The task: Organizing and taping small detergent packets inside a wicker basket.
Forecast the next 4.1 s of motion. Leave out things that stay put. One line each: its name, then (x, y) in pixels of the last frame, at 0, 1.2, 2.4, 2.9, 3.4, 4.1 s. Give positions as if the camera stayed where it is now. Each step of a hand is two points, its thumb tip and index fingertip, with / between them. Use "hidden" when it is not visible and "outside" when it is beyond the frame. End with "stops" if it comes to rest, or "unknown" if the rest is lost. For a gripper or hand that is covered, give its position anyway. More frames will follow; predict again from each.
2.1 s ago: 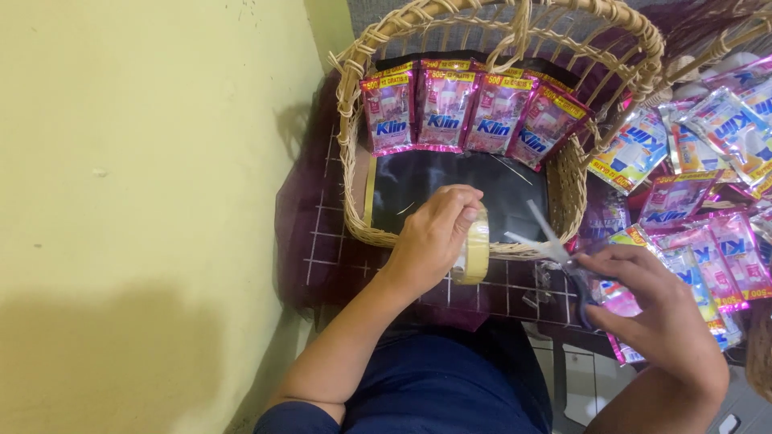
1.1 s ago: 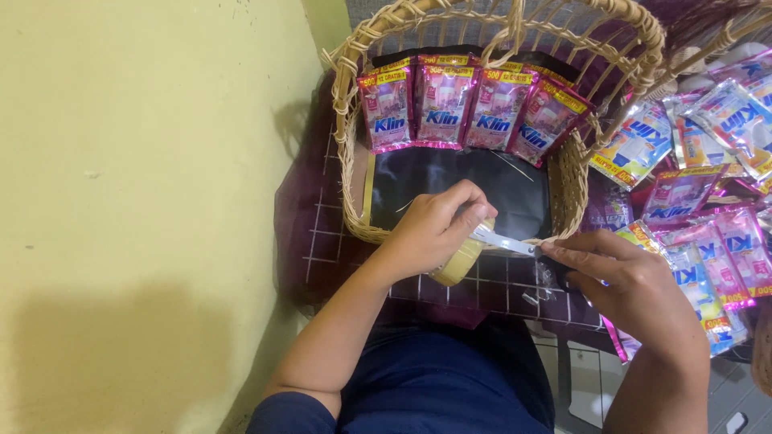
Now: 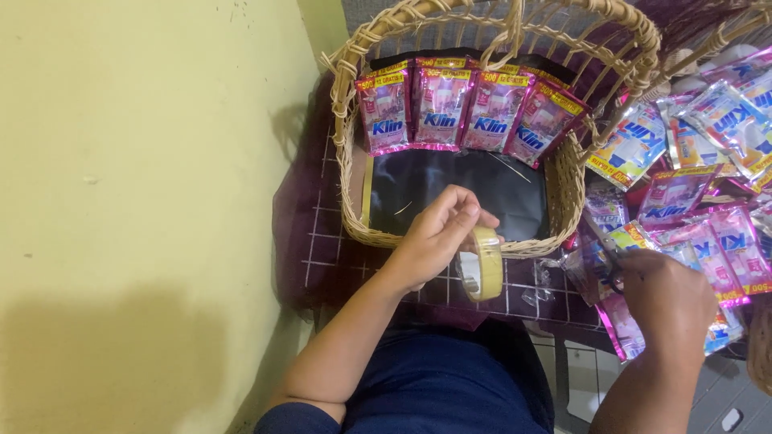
roll of clear yellowish tape: (481, 264) (485, 286) (486, 290) stops
black-handled scissors: (610, 257) hidden (622, 246) stops
left hand: (477, 207)/(481, 216) (501, 249)/(495, 245) (504, 258)/(495, 242) (505, 259)/(498, 242) (509, 261)/(500, 243) (509, 268)/(500, 248)
right hand: (638, 272)/(620, 260) (552, 160)/(554, 172) (551, 171)/(562, 168) (555, 181)/(550, 181) (541, 195)/(544, 185) (534, 196)/(536, 182)

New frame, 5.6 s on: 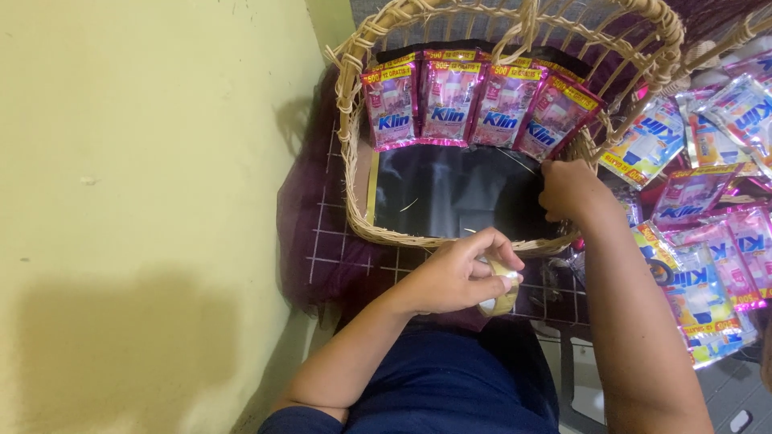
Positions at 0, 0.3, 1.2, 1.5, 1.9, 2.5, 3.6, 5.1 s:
roll of clear yellowish tape: (497, 291) (498, 291) (492, 260) (491, 260) (504, 259) (497, 260) (509, 257) (511, 254)
left hand: (507, 288)/(515, 262) (508, 288)/(515, 263) (495, 256)/(486, 225) (490, 246)/(480, 215) (519, 295)/(518, 226) (515, 255)/(514, 224) (501, 250)/(512, 248) (503, 243)/(506, 243)
right hand: (550, 220)/(549, 188) (546, 214)/(551, 181) (499, 274)/(493, 260) (493, 277)/(497, 271) (518, 264)/(513, 265) (504, 272)/(497, 247) (515, 274)/(509, 250) (512, 271)/(506, 248)

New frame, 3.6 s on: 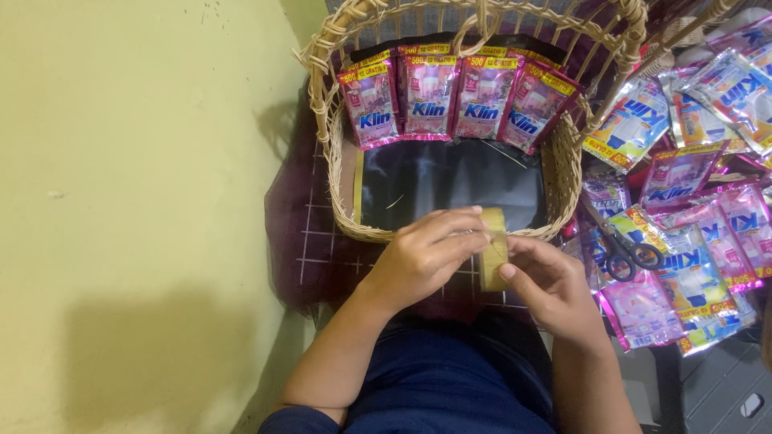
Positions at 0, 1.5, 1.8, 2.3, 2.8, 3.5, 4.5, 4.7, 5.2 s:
roll of clear yellowish tape: (492, 250) (493, 246) (493, 248) (492, 248) (490, 249) (480, 256) (458, 265) (450, 267) (457, 251)
black-handled scissors: (618, 245) (618, 245) (618, 245) (618, 245) (618, 245) (618, 245) (609, 241) (628, 247) (554, 284)
left hand: (481, 243)/(491, 240) (482, 235)/(486, 236) (476, 232)/(483, 233) (480, 239)/(487, 235) (485, 227)/(484, 226) (459, 205)/(462, 210) (453, 216)/(459, 217) (451, 217)/(457, 217) (457, 221)/(463, 216)
right hand: (501, 266)/(494, 243) (498, 263)/(491, 241) (496, 264)/(489, 239) (497, 261)/(489, 239) (494, 263)/(489, 239) (485, 278)/(478, 257) (630, 275)/(615, 233) (651, 285)/(637, 247) (584, 317)/(569, 284)

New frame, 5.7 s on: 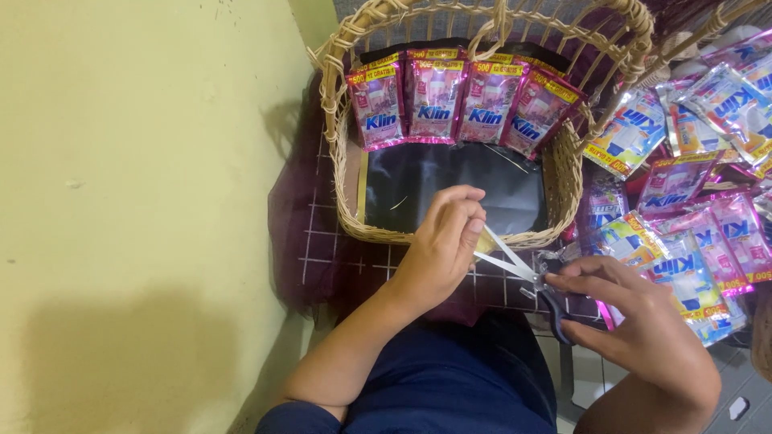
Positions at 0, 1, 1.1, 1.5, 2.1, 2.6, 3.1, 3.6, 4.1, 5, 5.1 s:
roll of clear yellowish tape: (478, 247) (468, 279) (465, 273) (466, 272) (462, 293) (456, 299) (438, 318) (422, 323) stops
black-handled scissors: (540, 283) (541, 276) (543, 277) (619, 265) (608, 262) (596, 260) stops
left hand: (478, 224)/(482, 221) (480, 220)/(482, 224) (476, 219)/(479, 221) (475, 216)/(479, 218) (478, 221)/(481, 222) (472, 225)/(475, 219) (481, 262)/(487, 262) (475, 281)/(474, 286) (469, 281)/(464, 294) (474, 284)/(468, 294) (476, 282)/(468, 294)
right hand: (562, 322)/(550, 285) (563, 299)/(548, 278) (569, 303)/(555, 279) (623, 286)/(625, 265) (551, 239)/(554, 225) (492, 229)/(486, 236) (447, 153)/(452, 126) (374, 146)/(376, 147) (377, 146)/(381, 143) (377, 160)/(395, 162) (387, 166)/(403, 170)

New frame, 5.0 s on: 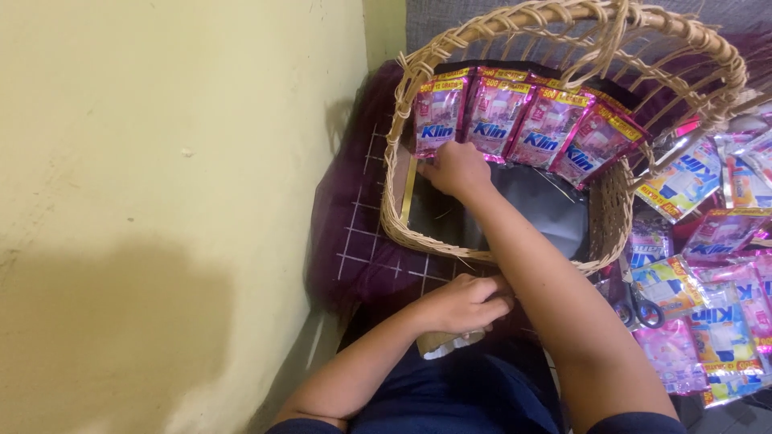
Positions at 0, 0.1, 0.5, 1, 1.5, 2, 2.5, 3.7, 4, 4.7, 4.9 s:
roll of clear yellowish tape: (450, 340) (452, 340) (504, 305) (533, 254) (553, 255) (547, 259) (547, 260) (536, 271) (535, 282) (519, 292) (526, 291)
left hand: (513, 305)/(503, 314) (516, 304)/(502, 314) (488, 220)/(511, 236) (507, 210)/(531, 202) (551, 265)/(550, 237) (537, 254)/(537, 252) (532, 260)/(543, 261) (512, 224)/(511, 241) (514, 229)/(512, 246) (510, 259)/(507, 260) (514, 259)/(516, 264)
right hand: (419, 168)/(436, 173) (428, 176)/(443, 181) (566, 162)/(569, 182) (514, 279)/(529, 271) (539, 280)/(546, 273) (537, 289)/(544, 287) (533, 291)/(544, 288) (521, 305)/(531, 306) (520, 321)/(526, 314) (620, 300)/(628, 286) (580, 292)/(579, 277)

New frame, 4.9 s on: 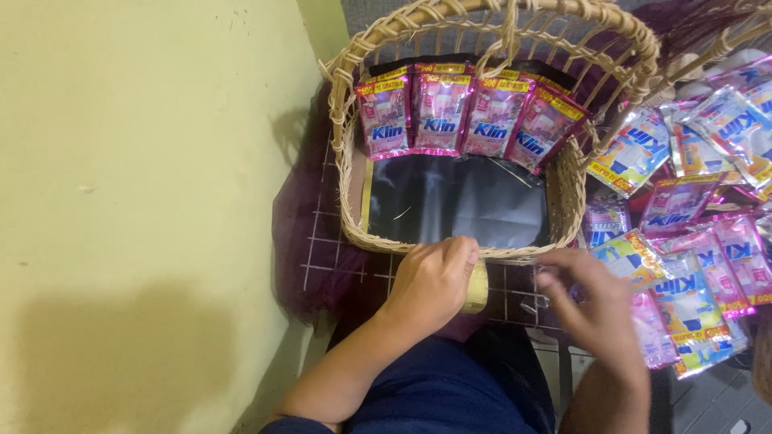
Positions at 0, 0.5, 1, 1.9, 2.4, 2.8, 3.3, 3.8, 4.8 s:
roll of clear yellowish tape: (473, 286) (477, 282) (481, 278) (569, 268) (612, 239) (626, 248) stops
pink Klin detergent packet strip: (678, 204) (678, 204) (678, 204) (678, 204) (678, 204) (678, 204) (721, 194) (739, 201) (751, 208)
left hand: (468, 253)/(470, 258) (475, 257)/(474, 262) (476, 314)/(491, 256) (497, 292)/(497, 239) (467, 232)/(465, 213) (466, 233)/(465, 217) stops
right hand: (540, 278)/(539, 263) (477, 290)/(479, 272) (483, 279)/(487, 271) (549, 304)/(563, 274) (591, 233)/(590, 213) (703, 188)/(750, 169) (762, 175)/(771, 172) outside outside

